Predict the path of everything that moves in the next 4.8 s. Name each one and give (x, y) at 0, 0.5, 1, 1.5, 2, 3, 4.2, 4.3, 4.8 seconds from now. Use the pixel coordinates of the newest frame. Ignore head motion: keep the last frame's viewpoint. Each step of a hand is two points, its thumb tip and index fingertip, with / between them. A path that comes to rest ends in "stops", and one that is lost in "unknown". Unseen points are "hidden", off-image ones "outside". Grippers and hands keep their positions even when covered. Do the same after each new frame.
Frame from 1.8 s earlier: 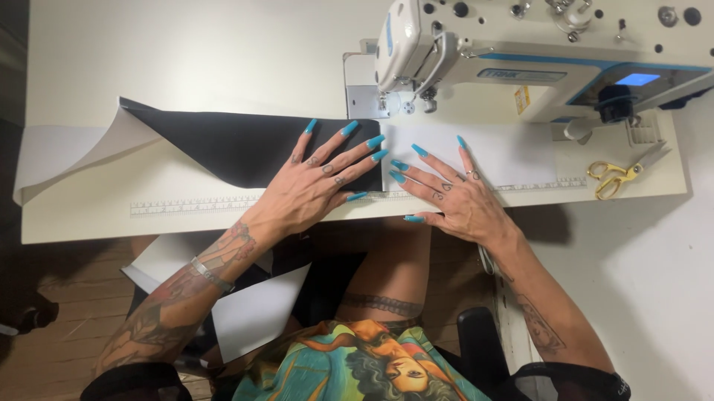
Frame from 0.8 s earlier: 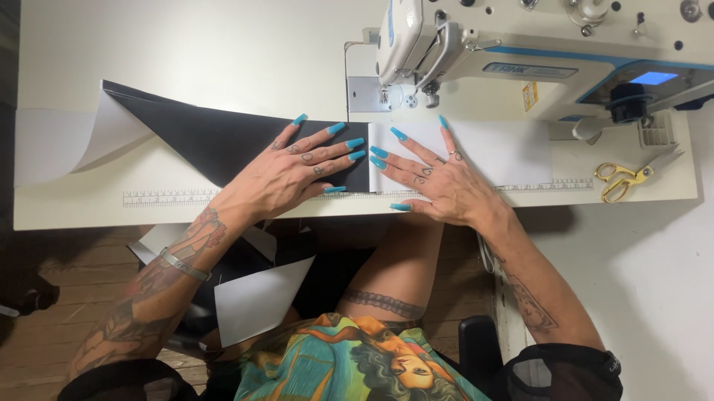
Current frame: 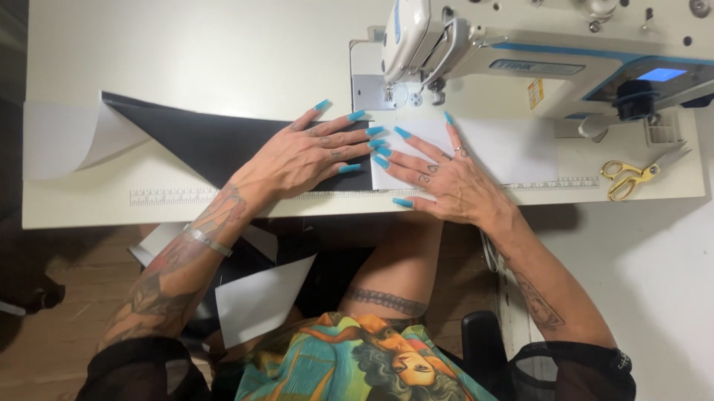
black and white fabric strip: (243, 149) (242, 147) (266, 121) (270, 114) (271, 109) (272, 113) (273, 111) (270, 111) (266, 110)
left hand: (348, 166)/(375, 145) (345, 161)/(371, 144) (368, 132)/(391, 116) (368, 135)/(393, 119) (370, 132)/(392, 115) (370, 128)/(394, 114) (367, 129)/(393, 114) (367, 128)/(392, 113) (350, 145)/(376, 123)
right hand: (400, 204)/(380, 166) (398, 217)/(371, 190) (415, 198)/(393, 161) (412, 202)/(396, 154) (415, 197)/(398, 149) (413, 190)/(399, 145) (412, 189)/(398, 143) (413, 189)/(399, 143) (416, 196)/(402, 149)

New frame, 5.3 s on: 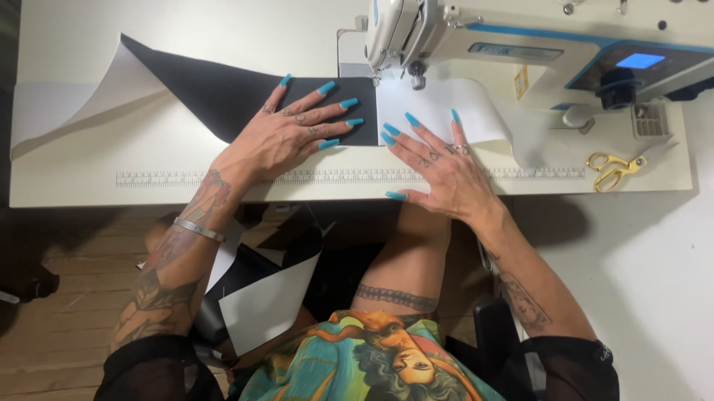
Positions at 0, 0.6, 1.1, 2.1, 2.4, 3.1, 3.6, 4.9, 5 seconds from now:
black and white fabric strip: (248, 106) (245, 120) (246, 118) (246, 113) (245, 109) (243, 91) (244, 79) (247, 54) (246, 51)
left hand: (330, 147)/(351, 125) (324, 157)/(347, 129) (323, 156)/(348, 128) (323, 154)/(345, 125) (323, 152)/(345, 122) (318, 133)/(341, 107) (318, 120)/(340, 94) (320, 100)/(339, 70) (321, 98)/(339, 69)
right hand: (391, 199)/(386, 144) (389, 215)/(390, 152) (390, 219)/(391, 152) (398, 203)/(391, 144) (395, 202)/(392, 142) (400, 181)/(394, 126) (399, 171)/(392, 117) (400, 146)/(395, 96) (400, 146)/(396, 96)

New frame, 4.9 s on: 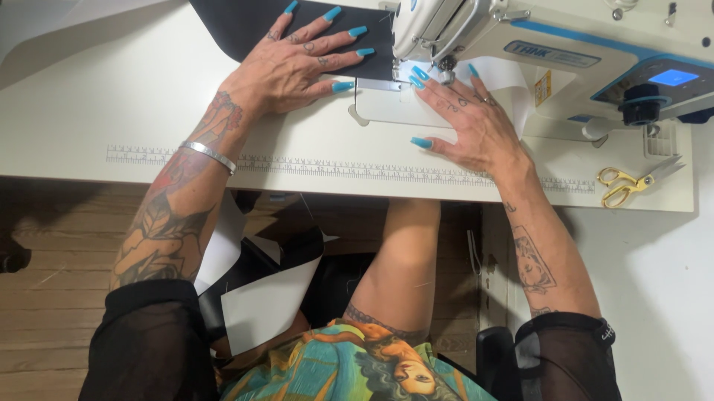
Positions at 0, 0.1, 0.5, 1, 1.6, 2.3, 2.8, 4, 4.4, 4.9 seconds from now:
black and white fabric strip: (266, 25) (265, 21) (266, 17) (259, 13) (264, 16) (260, 11) (258, 9) outside outside (261, 44)
left hand: (339, 83)/(362, 54) (341, 82)/(362, 52) (338, 79)/(363, 50) (340, 75)/(363, 46) (337, 78)/(364, 46) (339, 77)/(365, 49) (343, 72)/(359, 26) (346, 68)/(363, 15) (318, 65)/(335, 11) (228, 220)/(219, 203)
right hand: (420, 140)/(418, 87) (420, 140)/(419, 87) (419, 140)/(419, 86) (432, 143)/(440, 96) (545, 145)/(564, 129) (545, 142)/(579, 122) (541, 142)/(584, 125) (486, 126)/(488, 113) (435, 186)/(435, 176) (319, 260)/(311, 235)

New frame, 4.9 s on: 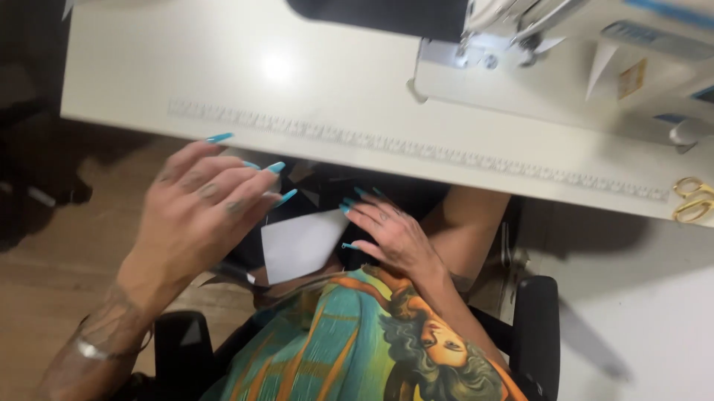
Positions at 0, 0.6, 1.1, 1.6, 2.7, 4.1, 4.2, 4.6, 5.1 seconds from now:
black and white fabric strip: (270, 227) (270, 227) (243, 226) (312, 247) (317, 262) (527, 275) (495, 251) (353, 236) (232, 207)
black and white fabric strip: (296, 245) (291, 349) (261, 367) stops
left hand: (276, 195)/(270, 177) (245, 337)/(284, 285) (207, 238)/(194, 234) (227, 362)/(217, 225) (204, 260)/(203, 252) (257, 384)/(266, 359) (280, 361)/(281, 353) (193, 362)/(197, 368) (67, 391)/(117, 382)
right hand: (353, 240)/(349, 215) (351, 322)/(344, 293) (247, 304)/(233, 224) (343, 277)/(336, 268) (360, 329)/(343, 246) unknown

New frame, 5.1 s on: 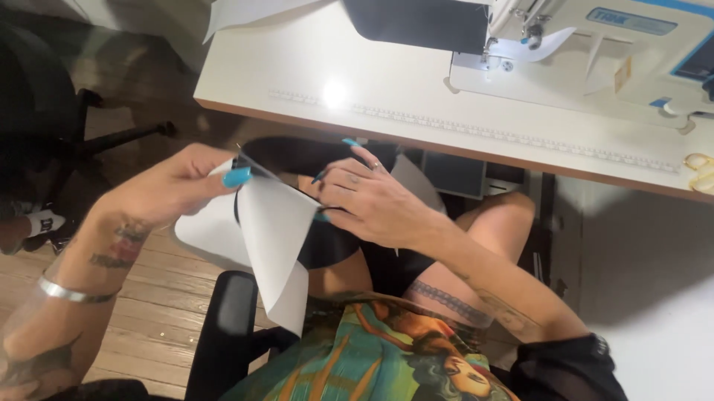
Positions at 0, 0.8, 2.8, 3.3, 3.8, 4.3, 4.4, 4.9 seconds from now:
black and white fabric strip: (312, 156) (390, 180) (624, 199) (508, 201) (382, 109) (343, 91) (357, 88) (378, 71)
left hand: (241, 177)/(255, 206) (367, 210)/(353, 223) (445, 164)/(456, 167) (384, 125)/(395, 126) unknown
right hand: (326, 214)/(326, 208) (407, 210)/(390, 201) outside (645, 220)/(637, 225) (602, 139)/(600, 142) (528, 109)/(546, 109) (531, 113)/(556, 105) (551, 91)/(557, 80)

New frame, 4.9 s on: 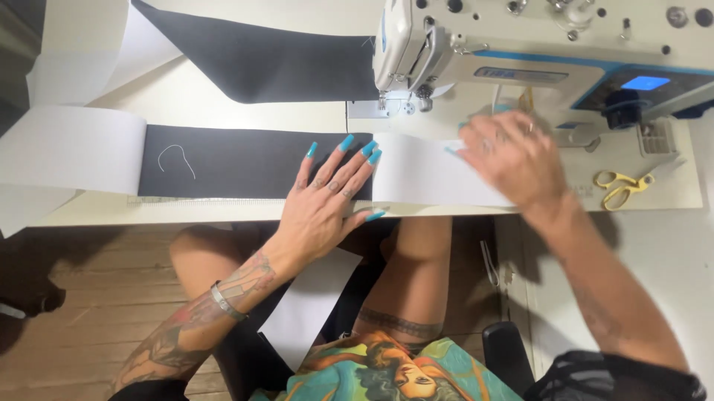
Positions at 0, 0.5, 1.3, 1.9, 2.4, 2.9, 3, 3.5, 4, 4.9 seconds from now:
black and white fabric strip: (257, 164) (259, 157) (268, 150) (265, 143) (267, 143) (266, 142) (266, 142) (265, 143) (262, 149) (267, 126)
left hand: (376, 209)/(377, 158) (377, 215)/(368, 157) (374, 185)/(377, 142) (362, 153)/(383, 125) (361, 155)/(387, 137) (361, 154)/(386, 136) (367, 156)/(386, 135) (378, 150)/(388, 120) (353, 162)/(366, 129) (352, 148)/(364, 111)
right hand: (460, 147)/(465, 135) (394, 214)/(376, 172) (408, 195)/(393, 155) (394, 189)/(382, 152) (418, 177)/(401, 152) (397, 208)/(380, 176) (395, 211)/(379, 176) (394, 215)/(378, 178) (405, 189)/(392, 155) (408, 176)/(401, 141)

